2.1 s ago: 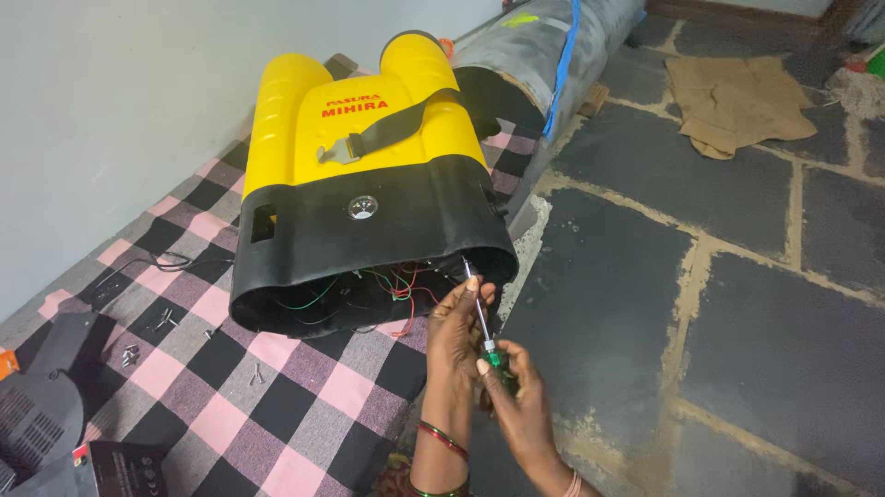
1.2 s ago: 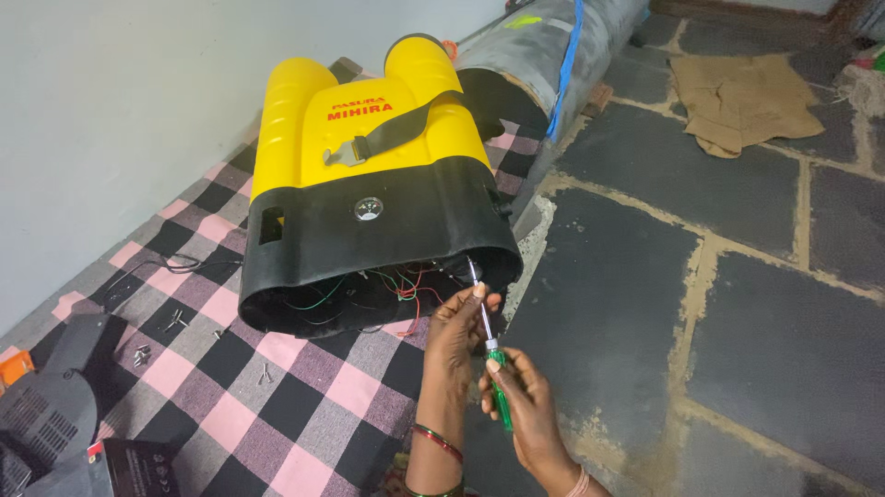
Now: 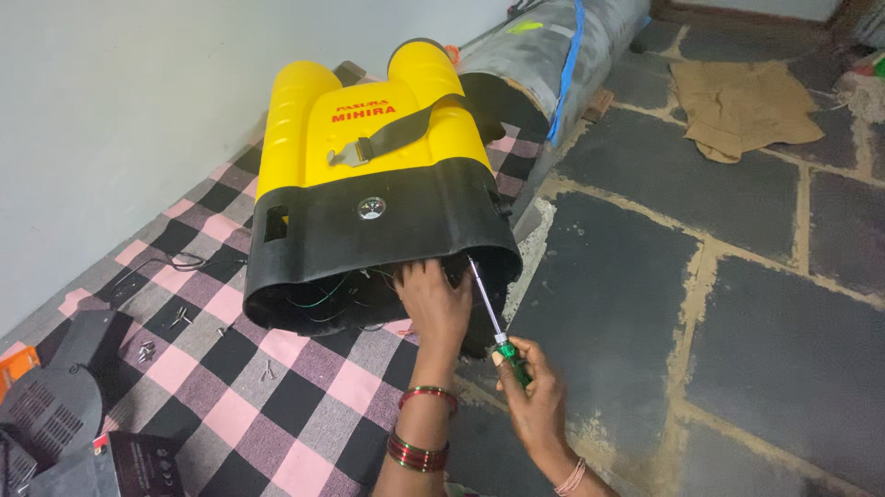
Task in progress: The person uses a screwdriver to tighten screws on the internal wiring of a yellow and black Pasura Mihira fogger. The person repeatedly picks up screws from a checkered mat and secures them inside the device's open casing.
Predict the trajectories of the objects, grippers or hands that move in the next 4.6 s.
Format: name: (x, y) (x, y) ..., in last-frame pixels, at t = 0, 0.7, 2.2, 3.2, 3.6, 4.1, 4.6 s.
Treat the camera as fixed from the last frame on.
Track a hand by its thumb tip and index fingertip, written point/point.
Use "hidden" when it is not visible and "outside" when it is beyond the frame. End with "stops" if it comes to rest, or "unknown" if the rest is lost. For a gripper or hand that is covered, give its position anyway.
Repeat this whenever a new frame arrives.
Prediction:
left hand: (468, 273)/(437, 251) (470, 268)/(445, 271) stops
right hand: (498, 363)/(505, 346) (501, 355)/(507, 334) (511, 355)/(506, 339) (509, 356)/(512, 341) (523, 345)/(504, 349) (511, 352)/(513, 347) (518, 348)/(510, 335)

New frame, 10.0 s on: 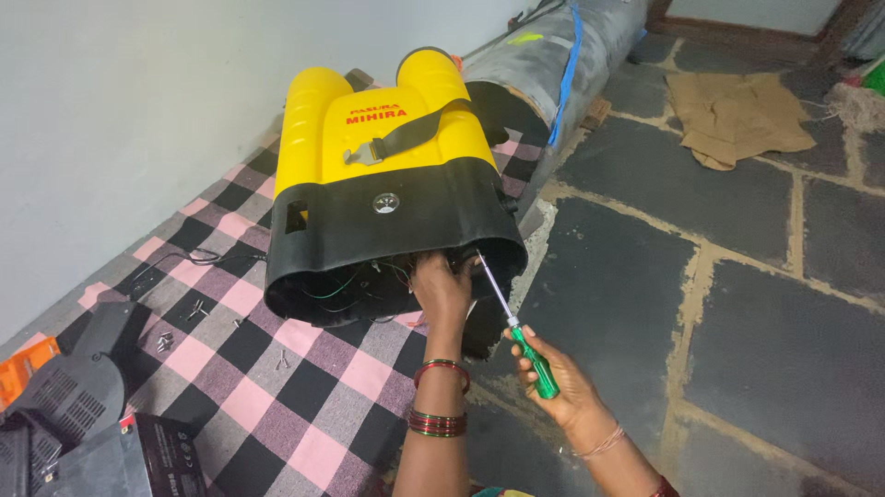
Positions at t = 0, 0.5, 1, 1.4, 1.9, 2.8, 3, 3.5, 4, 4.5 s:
right hand: (531, 332)/(511, 334) (514, 346)/(517, 330) (516, 338)/(508, 329) (512, 341)/(507, 336) (513, 347)/(525, 317) (520, 342)/(524, 326) (522, 336)/(518, 335) (513, 345)/(520, 331) (517, 337)/(505, 332) (517, 340)/(514, 330)

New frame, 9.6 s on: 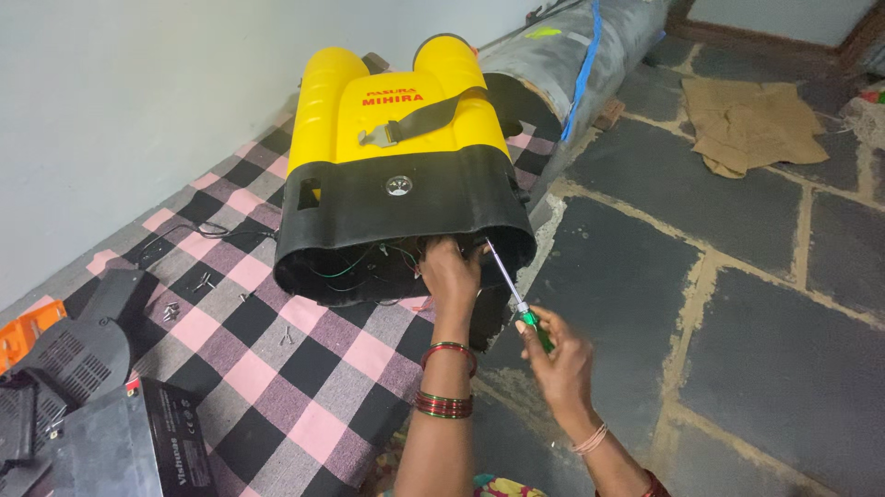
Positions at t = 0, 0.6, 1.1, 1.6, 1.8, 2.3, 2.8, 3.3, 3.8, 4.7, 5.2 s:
green-handled screwdriver: (523, 308) (522, 306) (518, 307) (521, 306) (522, 305) (519, 307) (520, 304) (520, 307) (503, 318) (465, 347) (471, 347)
left hand: (486, 248)/(457, 241) (484, 248)/(458, 237) (483, 246)/(457, 239) (483, 249)/(456, 238) (485, 247)/(456, 239) (482, 250)/(456, 236) (484, 248)/(458, 243) (484, 247)/(458, 233) (478, 255)/(459, 228) (290, 309)/(288, 294) (250, 323)/(245, 321)
right hand: (524, 326)/(529, 309) (527, 324)/(526, 307) (527, 320)/(515, 319) (521, 323)/(531, 303) (524, 326)/(527, 306) (528, 317)/(513, 312) (521, 325)/(525, 307) (521, 321)/(518, 308) (496, 335)/(500, 319) (468, 365)/(469, 342) (472, 367)/(476, 346)

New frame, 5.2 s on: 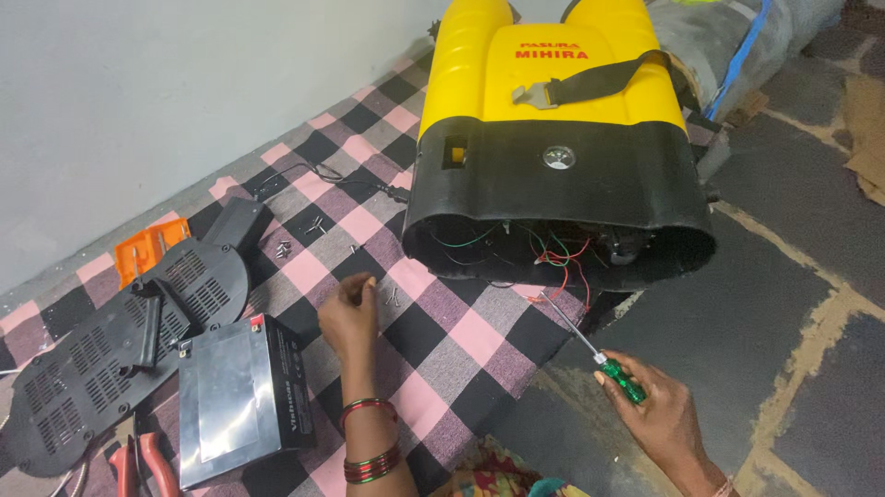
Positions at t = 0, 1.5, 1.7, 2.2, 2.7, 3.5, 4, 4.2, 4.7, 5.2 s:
green-handled screwdriver: (600, 358) (595, 362) (598, 363) (586, 371) (583, 371) (579, 373) (576, 375) (575, 377) (573, 376) (600, 356)
small silver screw: (394, 293) (381, 278) (385, 273) (489, 298) (489, 302) (498, 310) (501, 312) (501, 314) (501, 307) (554, 266)
left hand: (370, 281)/(364, 277) (382, 280)/(377, 280) (385, 277)/(381, 276) (491, 307)/(490, 296) (491, 307)/(493, 302) (502, 314)/(502, 309) (502, 313)/(504, 310) (503, 314)/(504, 310) (500, 310)/(491, 296) (560, 274)/(555, 266)
right hand: (599, 380)/(604, 357) (597, 386)/(602, 363) (598, 384)/(604, 359) (588, 390)/(591, 362) (588, 394)/(589, 365) (581, 394)/(582, 365) (579, 398)/(574, 365) (580, 398)/(577, 367) (578, 399)/(576, 366) (598, 380)/(605, 346)

